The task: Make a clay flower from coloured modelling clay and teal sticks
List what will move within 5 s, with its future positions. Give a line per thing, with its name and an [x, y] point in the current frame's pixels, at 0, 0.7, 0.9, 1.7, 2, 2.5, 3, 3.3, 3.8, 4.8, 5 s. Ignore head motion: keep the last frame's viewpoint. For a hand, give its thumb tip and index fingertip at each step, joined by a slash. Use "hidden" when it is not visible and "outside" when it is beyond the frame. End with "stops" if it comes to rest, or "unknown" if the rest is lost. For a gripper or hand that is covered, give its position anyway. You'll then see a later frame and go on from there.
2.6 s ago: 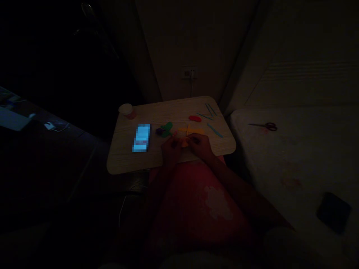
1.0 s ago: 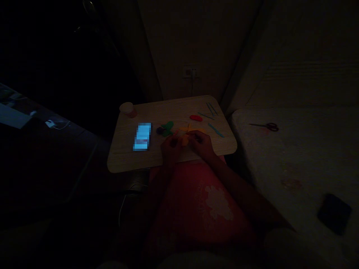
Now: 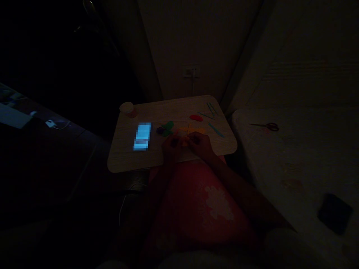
left hand: [183, 139]/[181, 140] [179, 138]/[181, 138] [183, 139]/[182, 138] [183, 138]/[181, 139] [181, 137]/[177, 136] [185, 139]/[183, 140] [184, 139]/[184, 140] [184, 138]/[183, 138] [183, 137]/[180, 135] stops
right hand: [186, 139]/[188, 141] [187, 139]/[186, 139] [188, 137]/[186, 138] [186, 139]/[184, 140] [187, 139]/[185, 139] [185, 141]/[185, 142] [185, 140]/[185, 141] [184, 141]/[185, 141] [193, 133]/[189, 134] [189, 133]/[191, 137] [191, 131]/[192, 134]

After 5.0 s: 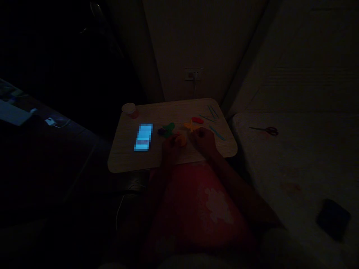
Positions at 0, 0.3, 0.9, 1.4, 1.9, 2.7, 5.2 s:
right hand: [192, 133]/[193, 136] [196, 131]/[195, 129] [189, 136]/[189, 135] [189, 136]/[189, 137] [186, 138]/[188, 136] [187, 138]/[188, 136] [195, 126]/[193, 122]

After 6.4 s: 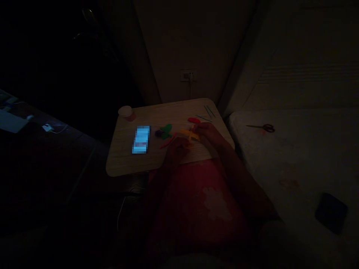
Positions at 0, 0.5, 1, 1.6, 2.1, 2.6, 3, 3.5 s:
orange clay flower with stem and leaves: [190, 136] [188, 134] [187, 133] [183, 137] [181, 139] [182, 138] [181, 141] [180, 142]
left hand: [190, 149]/[189, 145] [185, 143]/[182, 137] [186, 145]/[183, 134] [188, 148]/[183, 140] [188, 145]/[186, 143] [190, 149]/[179, 135] [192, 154]/[184, 139] [189, 149]/[184, 142]
right hand: [191, 130]/[192, 132] [193, 129]/[193, 130] [191, 130]/[192, 129] [186, 133]/[187, 133] [183, 137]/[185, 136] [186, 135]/[188, 134] [185, 136]/[184, 136] [185, 139]/[182, 138]

